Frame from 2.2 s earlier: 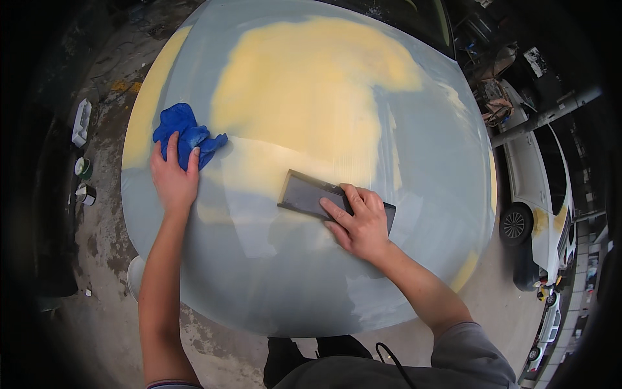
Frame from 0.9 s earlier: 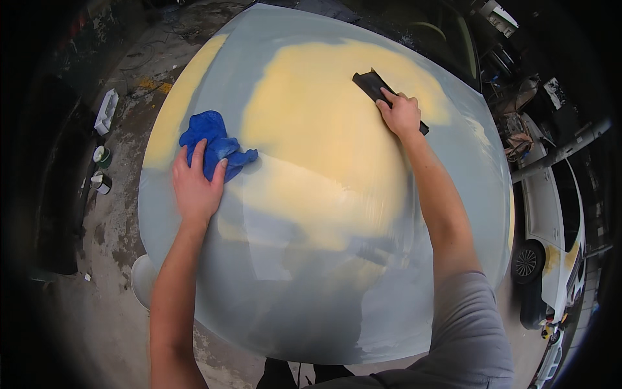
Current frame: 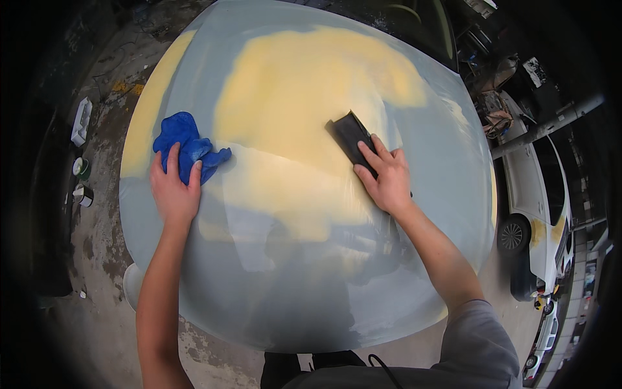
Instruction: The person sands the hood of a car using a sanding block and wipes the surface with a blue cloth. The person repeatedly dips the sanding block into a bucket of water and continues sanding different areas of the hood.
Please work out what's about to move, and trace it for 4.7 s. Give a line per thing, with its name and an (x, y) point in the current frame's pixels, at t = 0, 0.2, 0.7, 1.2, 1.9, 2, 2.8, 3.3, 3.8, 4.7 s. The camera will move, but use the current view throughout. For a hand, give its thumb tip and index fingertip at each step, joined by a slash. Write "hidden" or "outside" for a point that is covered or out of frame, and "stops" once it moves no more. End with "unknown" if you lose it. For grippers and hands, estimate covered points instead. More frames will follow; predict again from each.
black sanding block: (370, 159) (412, 103) (400, 107) (393, 137) (356, 214) (382, 177) (358, 185) (354, 187) (363, 174) (394, 112)
blue cloth: (187, 148) (218, 138) (215, 138) (219, 130) (417, 137) (415, 132) (178, 123) (179, 123) (181, 122) (199, 119)
left hand: (200, 162)/(180, 141) (221, 154)/(202, 132) (219, 155)/(198, 133) (219, 137)/(203, 115) (412, 138)/(406, 107) (407, 132)/(400, 100) (190, 129)/(174, 112) (191, 127)/(175, 110) (188, 129)/(173, 112) (207, 125)/(192, 107)
right hand: (363, 162)/(367, 138) (394, 103)/(400, 92) (382, 109)/(387, 95) (373, 138)/(381, 120) (334, 205)/(338, 180) (361, 170)/(365, 149) (349, 189)/(353, 167) (344, 193)/(350, 170) (351, 180)/(357, 160) (383, 114)/(389, 101)

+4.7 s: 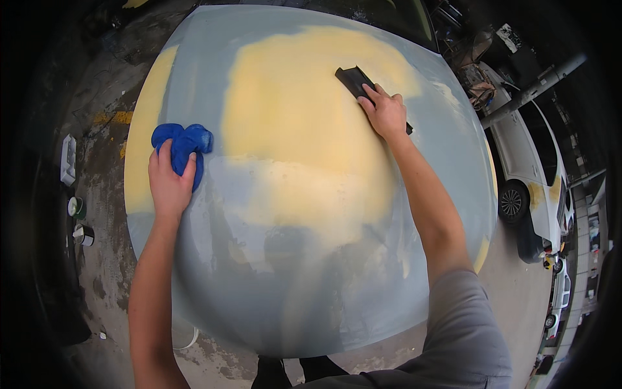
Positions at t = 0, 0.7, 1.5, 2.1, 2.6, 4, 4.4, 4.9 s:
black sanding block: (374, 102) (361, 183) (384, 97) (376, 102) (377, 114) (344, 203) (325, 146) (324, 110)
blue cloth: (182, 150) (160, 158) (187, 148) (186, 149) (190, 148) (167, 157) (169, 154) (179, 150)
left hand: (192, 155)/(172, 139) (174, 163)/(153, 149) (187, 158)/(167, 142) (191, 155)/(171, 140) (193, 153)/(172, 138) (176, 163)/(154, 149) (181, 157)/(159, 142) (190, 155)/(168, 140)
right hand: (365, 106)/(368, 92) (354, 191)/(356, 168) (364, 105)/(366, 90) (362, 111)/(364, 95) (356, 118)/(361, 103) (332, 213)/(330, 190) (317, 158)/(316, 134) (312, 120)/(314, 101)

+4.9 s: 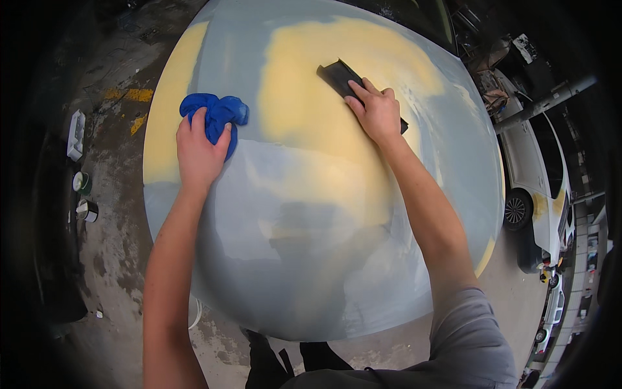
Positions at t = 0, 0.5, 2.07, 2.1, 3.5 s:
black sanding block: (363, 98) (364, 80) (348, 80) (344, 78) (370, 189)
blue cloth: (215, 120) (221, 117) (230, 115) (225, 115) (202, 124)
right hand: (350, 106)/(354, 88) (347, 90)/(350, 75) (315, 104)/(316, 85) (318, 94)/(321, 76) (360, 202)/(359, 176)

